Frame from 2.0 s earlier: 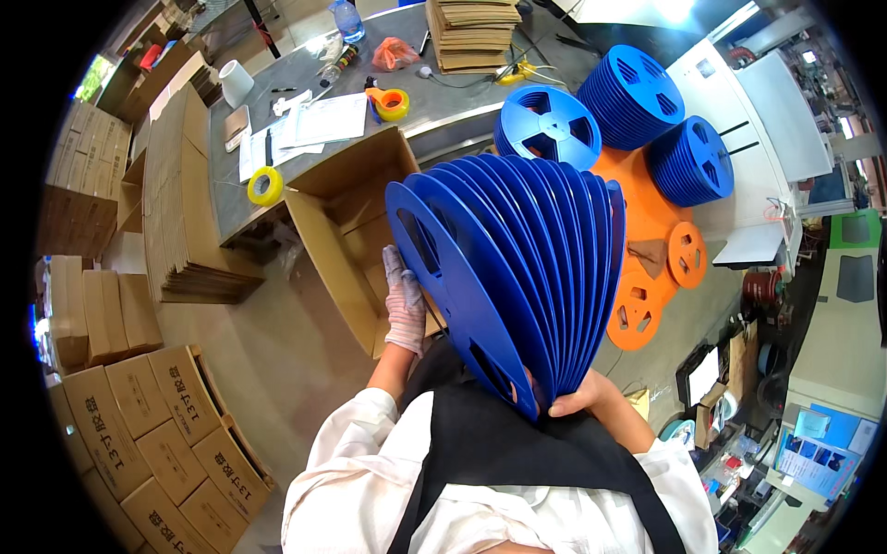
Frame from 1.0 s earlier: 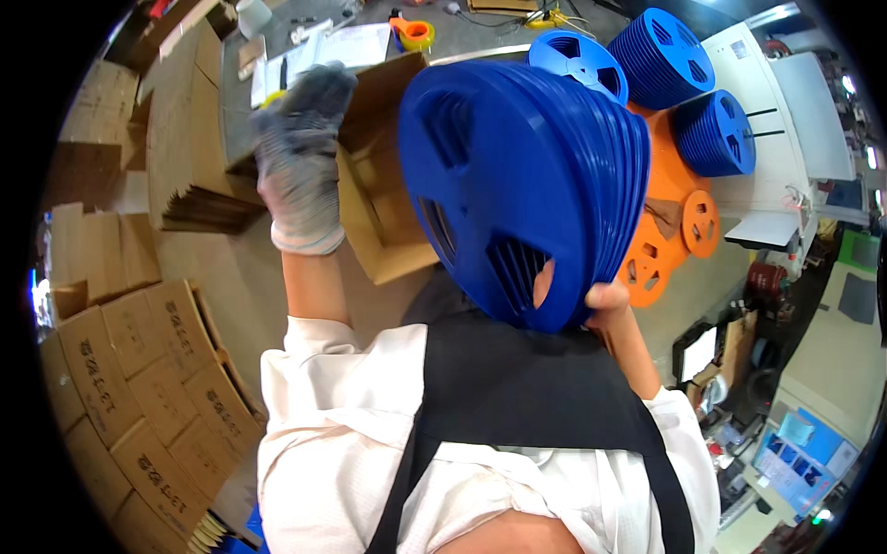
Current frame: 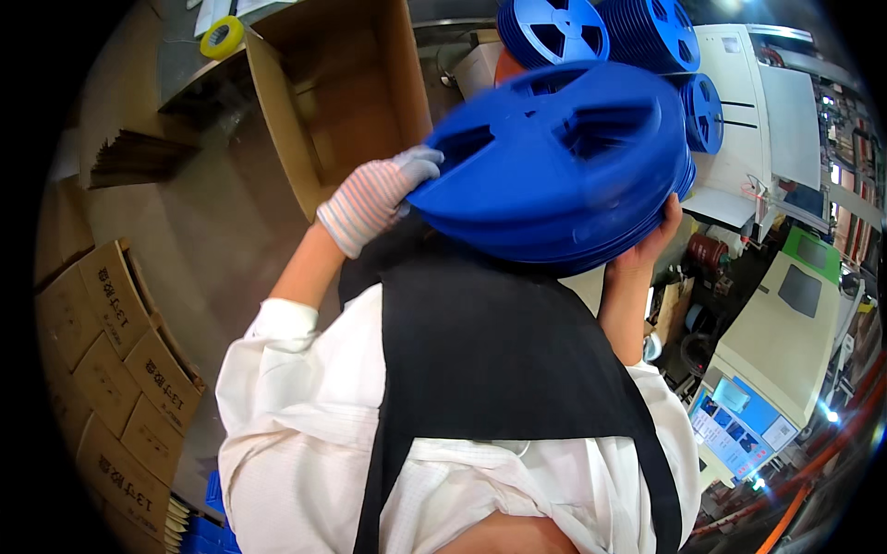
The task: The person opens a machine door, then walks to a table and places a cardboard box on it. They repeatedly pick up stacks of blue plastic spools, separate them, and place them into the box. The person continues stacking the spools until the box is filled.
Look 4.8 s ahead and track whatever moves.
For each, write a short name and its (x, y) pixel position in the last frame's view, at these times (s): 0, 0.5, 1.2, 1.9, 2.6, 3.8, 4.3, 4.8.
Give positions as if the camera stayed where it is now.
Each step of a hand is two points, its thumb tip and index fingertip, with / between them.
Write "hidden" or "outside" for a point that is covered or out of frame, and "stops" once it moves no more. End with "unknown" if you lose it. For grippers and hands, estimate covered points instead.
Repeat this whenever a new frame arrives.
stack of blue plastic spools: (568, 180) (546, 162) (544, 144) (570, 180) (549, 160) (536, 139) stops
small bunch of blue plastic spools: (543, 145) (325, 70) (277, 134) (476, 139) (356, 94) (384, 103) (394, 112) (406, 101)
left hand: (418, 192)/(433, 175) (271, 219)/(286, 174) (287, 164)/(292, 128) (444, 218)/(473, 186) (260, 170)/(281, 166) (391, 196)/(391, 139) (417, 208)/(421, 152) (450, 151)/(410, 104)
right hand: (679, 199)/(642, 161) (654, 203)/(627, 177) (673, 218)/(650, 194) (673, 178)/(641, 155) (634, 176)/(607, 155) (668, 219)/(640, 192) (671, 217)/(638, 190) (673, 205)/(632, 176)

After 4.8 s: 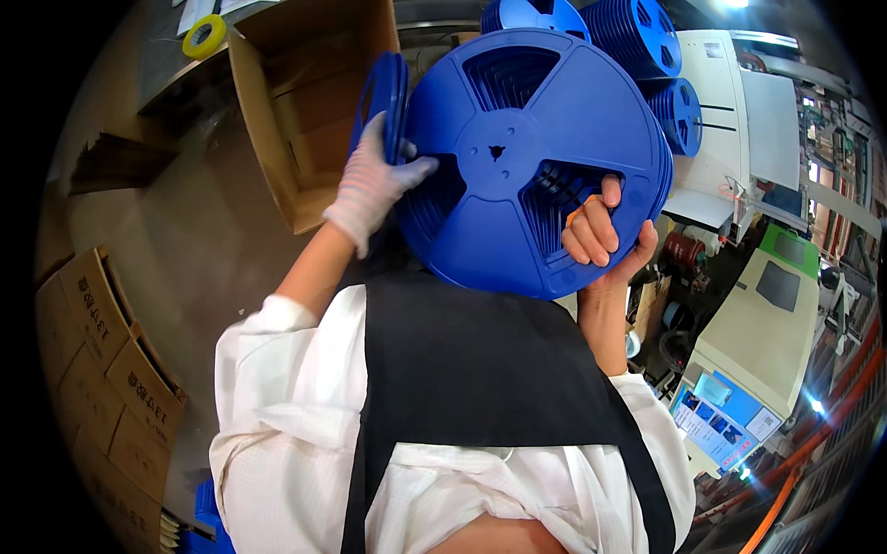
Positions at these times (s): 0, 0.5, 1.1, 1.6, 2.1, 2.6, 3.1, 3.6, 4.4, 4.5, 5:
stack of blue plastic spools: (524, 161) (530, 157) (506, 154) (511, 160) (529, 174) (520, 181) (528, 176) (541, 192) (519, 209) (525, 213) (495, 174)
small bunch of blue plastic spools: (384, 114) (394, 98) (343, 19) (339, 149) (385, 169) (296, 149) (306, 110) (338, 112) (379, 120) (370, 109) (370, 109)
left hand: (429, 166)/(389, 116) (427, 134)/(381, 101) (433, 30)/outside (380, 213)/(384, 142) (398, 228)/(415, 167) (210, 202)/(191, 161) (217, 160)/(202, 132) (347, 118)/(322, 104) (361, 120)/(349, 119) (369, 121)/(359, 114) (365, 193)/(396, 172)
right hand: (657, 226)/(617, 197) (659, 231)/(615, 202) (629, 235)/(571, 204) (655, 163)/(618, 149) (631, 145)/(583, 127) (600, 190)/(574, 173) (593, 199)/(573, 181) (601, 228)/(580, 214) (600, 252)/(576, 233) (612, 259)/(588, 238) (629, 227)/(604, 195)

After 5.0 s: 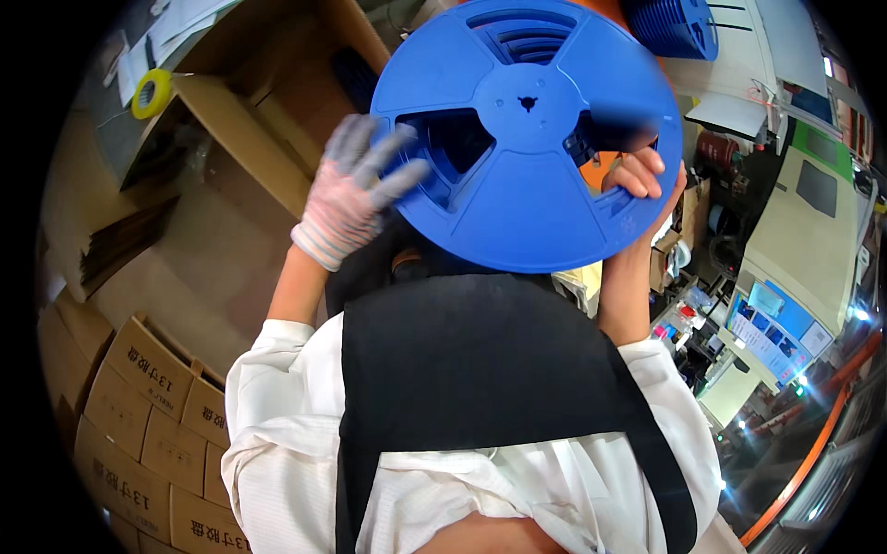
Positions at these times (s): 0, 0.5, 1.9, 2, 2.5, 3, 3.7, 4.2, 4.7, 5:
stack of blue plastic spools: (527, 127) (577, 140) (571, 166) (566, 163) (561, 164) (557, 128) (529, 127) (542, 153) (529, 164) (521, 142)
small bunch of blue plastic spools: hidden (368, 85) (439, 150) (453, 126) (343, 132) (252, 171) (340, 112) (312, 134) (337, 104) (356, 68)
left hand: (387, 184)/(415, 156) (299, 200)/(312, 181) (404, 240)/(409, 205) (387, 228)/(388, 194) (237, 238)/(251, 209) (225, 241)/(232, 198) (339, 212)/(343, 173) (327, 139)/(318, 126) (348, 100)/(343, 100) (451, 98)/(442, 66)
right hand: (684, 167)/(654, 135) (646, 134)/(612, 120) (711, 129)/(656, 102) (669, 106)/(611, 83) (633, 159)/(614, 145) (658, 196)/(644, 161) (678, 200)/(658, 155) (650, 188)/(631, 156) (610, 190)/(594, 172) (610, 183)/(595, 159)

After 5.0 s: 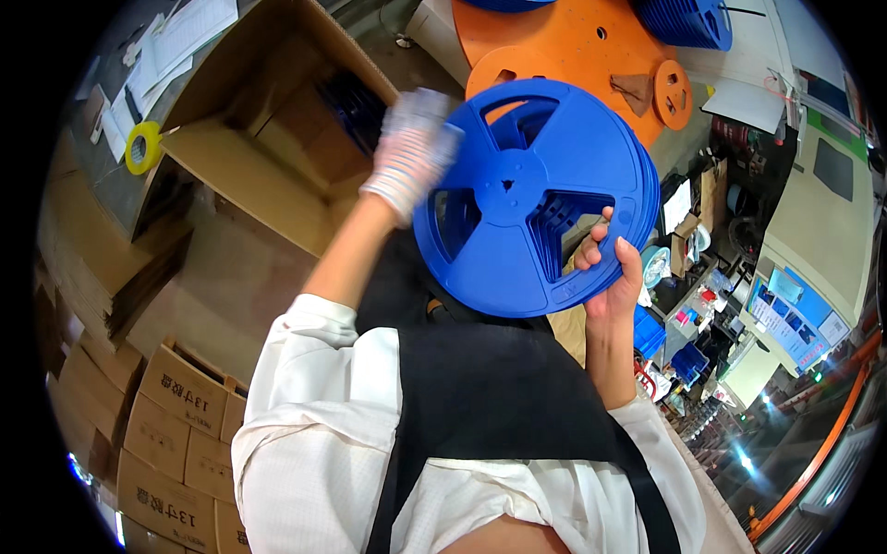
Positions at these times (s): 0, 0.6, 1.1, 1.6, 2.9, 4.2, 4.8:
stack of blue plastic spools: (529, 194) (533, 191) (607, 204) (591, 195) (620, 196) (535, 199) (603, 192)
small bunch of blue plastic spools: hidden hidden (399, 170) (325, 196) (419, 173) (361, 182) (330, 197)
left hand: (453, 136)/(439, 100) (433, 284)/(447, 225) (340, 288)/(343, 253) (314, 299)/(308, 273) (353, 254)/(353, 222) (397, 285)/(399, 258) (260, 281)/(259, 246)
right hand: (622, 239)/(608, 207) (668, 237)/(647, 195) (663, 215)/(639, 186) (670, 206)/(644, 181) (651, 201)/(633, 175) (691, 189)/(640, 161) (643, 188)/(613, 185)

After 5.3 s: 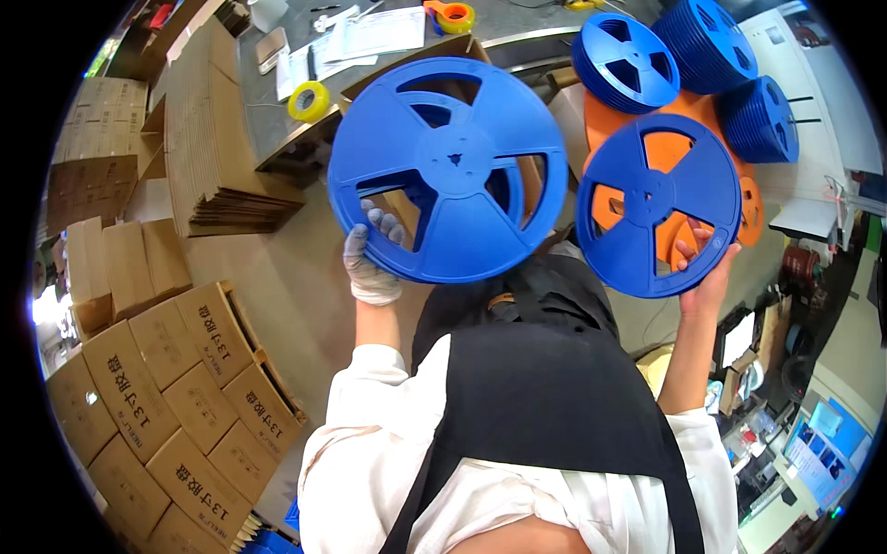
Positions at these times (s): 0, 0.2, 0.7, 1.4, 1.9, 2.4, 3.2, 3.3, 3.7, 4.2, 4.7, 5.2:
stack of blue plastic spools: (657, 204) (655, 184) (642, 182) hidden hidden hidden hidden hidden hidden hidden hidden hidden
small bunch of blue plastic spools: (434, 169) (434, 169) (434, 169) (434, 169) (434, 169) (434, 169) (434, 169) (434, 169) (434, 169) (415, 174) (434, 173) hidden
small bunch of blue plastic spools: (449, 166) (410, 184) (417, 193) (482, 212) (440, 190) (464, 180) (446, 197) (446, 197) (460, 183) (495, 194) (512, 178) (478, 174)
left hand: (360, 229)/(364, 205) (390, 215)/(388, 195) (432, 216)/(424, 197) (468, 200)/(468, 201) (433, 185)/(432, 179) (485, 169)/(477, 165) (407, 198)/(416, 197) (407, 198)/(416, 196) (460, 193)/(463, 193) (512, 186)/(510, 181) (530, 188)/(527, 187) (528, 200)/(522, 203)
right hand: (738, 244)/(701, 230) (748, 260)/(712, 241) (740, 255)/(714, 238) (564, 264)/(563, 236) (586, 273)/(585, 255) (543, 246)/(539, 230) (504, 182)/(507, 178) (507, 176)/(509, 175) (487, 129)/(486, 126) (415, 175)/(403, 170) (457, 193)/(452, 196) (479, 206)/(471, 196)

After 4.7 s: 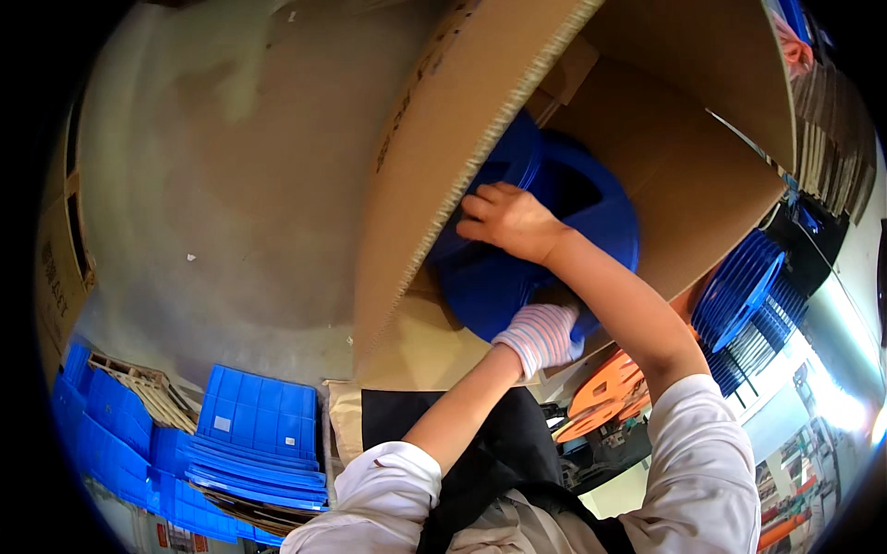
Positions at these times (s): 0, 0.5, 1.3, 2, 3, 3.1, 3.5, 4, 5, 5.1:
small bunch of blue plastic spools: (543, 249) (508, 176) (494, 171) stops
stack of blue plastic spools: (739, 291) (739, 291) (734, 283) (737, 310) (735, 515) (735, 512) (748, 503) (740, 479) (725, 479) (726, 476)
single blue plastic spool: hidden hidden hidden hidden hidden hidden hidden (787, 486) (735, 485) (735, 488)
left hand: (574, 336)/(563, 312) (536, 303)/(519, 284) (486, 393)/(471, 371) (515, 413)/(517, 389) (689, 549)/(735, 526) (693, 525)/(745, 497) (638, 543)/(683, 524) outside (613, 438)/(701, 417) (635, 486)/(705, 482)
right hand: (481, 226)/(468, 222) (478, 255)/(478, 221) (681, 297)/(700, 273) (698, 334)/(703, 314) outside/(725, 544) (733, 553)/(730, 543) (771, 526)/(765, 526) (767, 504)/(764, 496) (722, 527)/(734, 496) (721, 531)/(734, 500)

